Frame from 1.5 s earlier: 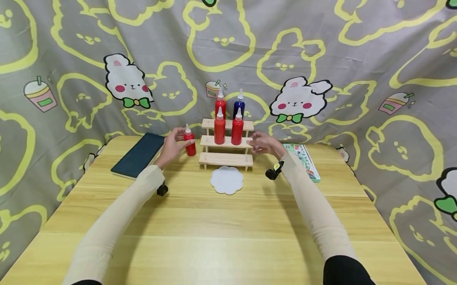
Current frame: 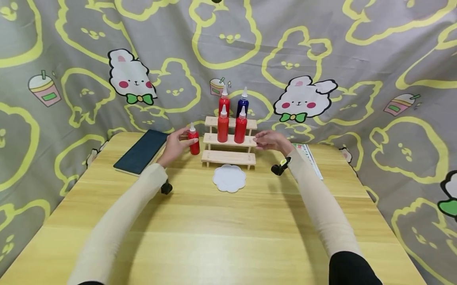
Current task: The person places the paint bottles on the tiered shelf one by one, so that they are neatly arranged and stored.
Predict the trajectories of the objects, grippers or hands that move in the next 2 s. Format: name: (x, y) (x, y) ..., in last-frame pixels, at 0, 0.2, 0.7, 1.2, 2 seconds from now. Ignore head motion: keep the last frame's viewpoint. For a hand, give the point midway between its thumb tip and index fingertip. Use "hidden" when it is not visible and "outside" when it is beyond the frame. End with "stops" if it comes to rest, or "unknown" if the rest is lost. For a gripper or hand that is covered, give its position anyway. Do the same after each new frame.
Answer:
red paint bottle with white nozzle: (193, 141) (196, 144) (196, 132) (216, 142) (233, 146)
left hand: (195, 134) (196, 134) (195, 124) (218, 134) (235, 142)

